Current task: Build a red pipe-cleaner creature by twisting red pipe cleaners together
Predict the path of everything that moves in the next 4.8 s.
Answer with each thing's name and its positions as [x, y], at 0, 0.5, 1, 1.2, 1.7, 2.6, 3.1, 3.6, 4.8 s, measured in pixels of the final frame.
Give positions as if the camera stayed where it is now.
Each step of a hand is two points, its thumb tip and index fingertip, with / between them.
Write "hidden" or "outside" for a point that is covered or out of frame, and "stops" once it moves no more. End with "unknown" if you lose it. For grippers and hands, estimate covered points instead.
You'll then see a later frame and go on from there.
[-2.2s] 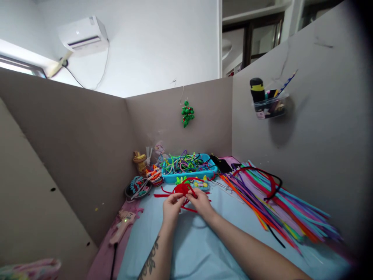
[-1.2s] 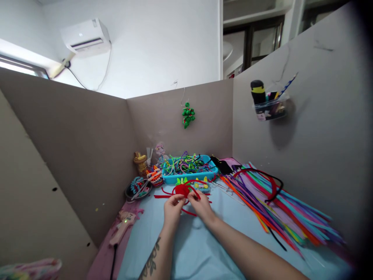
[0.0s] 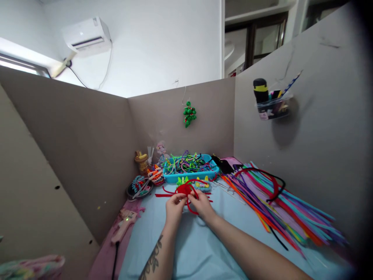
red pipe-cleaner creature: [184, 190] [184, 190] [179, 190] [180, 191] [184, 191] [181, 191] [186, 190] [182, 192] [190, 204]
left hand: [187, 197]/[185, 197] [187, 197]/[185, 196] [182, 195]/[180, 193] [184, 196]/[182, 194] [188, 197]/[184, 193] [181, 193]/[177, 188] [185, 196]/[184, 189] [183, 195]/[177, 188] [190, 204]/[188, 200]
right hand: [189, 194]/[191, 199] [189, 194]/[191, 199] [185, 204]/[183, 202] [189, 197]/[187, 197] [189, 194]/[189, 193] [190, 195]/[187, 195] [188, 194]/[189, 194] [189, 196]/[188, 197] [193, 196]/[189, 196]

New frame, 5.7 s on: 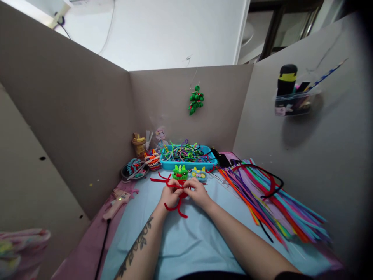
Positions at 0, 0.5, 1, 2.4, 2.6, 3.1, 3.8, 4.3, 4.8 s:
red pipe-cleaner creature: [181, 191] [184, 189] [186, 192] [184, 188] [186, 188] [188, 195] [183, 188] [182, 194] [186, 174]
left hand: [182, 190]/[179, 187] [183, 190]/[180, 187] [186, 193]/[188, 189] [183, 184]/[182, 183] [184, 186]/[183, 184] [189, 194]/[189, 193] [181, 185]/[178, 183] [182, 186]/[179, 185] [181, 182]/[179, 179]

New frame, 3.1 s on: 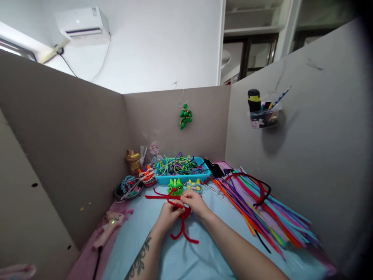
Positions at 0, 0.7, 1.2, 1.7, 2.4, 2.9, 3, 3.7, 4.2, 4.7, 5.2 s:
red pipe-cleaner creature: [184, 211] [179, 203] [178, 211] [180, 189] [176, 194] [178, 192] [177, 192] [176, 194] stops
left hand: [185, 210]/[185, 209] [176, 200]/[174, 199] [177, 201]/[174, 201] [176, 197]/[174, 195] [175, 197]/[172, 188] [179, 200]/[174, 189] [179, 199]/[174, 188] [177, 198]/[174, 191] [179, 200]/[177, 193] [177, 198]/[175, 194] [174, 196]/[171, 192]
right hand: [180, 198]/[183, 202] [187, 193]/[184, 188] [183, 207]/[181, 209] [188, 193]/[184, 193] [185, 195]/[184, 195] [186, 193]/[185, 195] [185, 194]/[183, 195] [180, 200]/[179, 195] [181, 199]/[176, 196] [181, 198]/[178, 197] [194, 184]/[195, 186]

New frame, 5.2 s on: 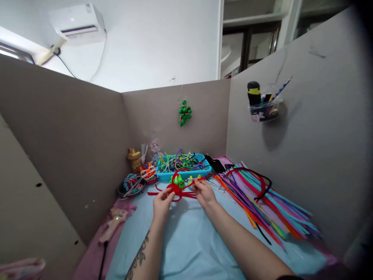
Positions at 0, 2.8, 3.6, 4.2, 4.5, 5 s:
red pipe-cleaner creature: [174, 190] [179, 193] [178, 185] [171, 185] [170, 186] [167, 187]
left hand: [175, 192]/[172, 188] [170, 190]/[169, 199] [178, 194]/[173, 184] [175, 192]/[172, 184] [174, 194]/[175, 187] [171, 191]/[166, 184]
right hand: [195, 180]/[196, 181] [180, 196]/[180, 195] [181, 195]/[182, 189] [178, 196]/[181, 190] [183, 190]/[184, 191] [187, 187]/[188, 188]

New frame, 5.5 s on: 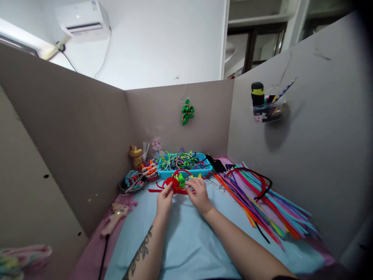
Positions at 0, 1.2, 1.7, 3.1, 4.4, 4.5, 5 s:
left hand: [175, 190]/[172, 182] [178, 191]/[175, 186] [177, 189]/[174, 187] [176, 190]/[174, 186] [180, 191]/[179, 187] [179, 190]/[177, 186] [173, 189]/[171, 184]
right hand: [188, 187]/[186, 185] [185, 188]/[184, 191] [182, 188]/[182, 189] [185, 191]/[181, 192] [184, 190]/[185, 193] [184, 192]/[182, 194] [178, 201]/[175, 192]

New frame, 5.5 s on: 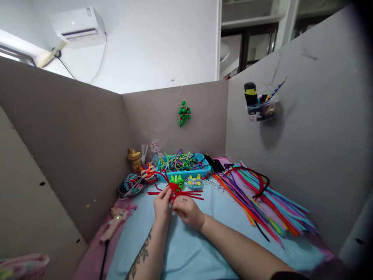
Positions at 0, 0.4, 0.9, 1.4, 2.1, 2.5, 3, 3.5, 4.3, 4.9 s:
left hand: [171, 190]/[170, 186] [178, 192]/[175, 187] [178, 193]/[175, 188] [176, 192]/[176, 188] [178, 192]/[176, 186] [179, 192]/[175, 186] [181, 193]/[178, 187] [181, 194]/[178, 188] [173, 190]/[170, 185] [173, 190]/[171, 184]
right hand: [178, 207]/[171, 208] [183, 190]/[182, 192] [182, 192]/[181, 194] [184, 192]/[182, 195] [185, 191]/[183, 192] [182, 190]/[182, 191] [183, 188]/[182, 189] unknown

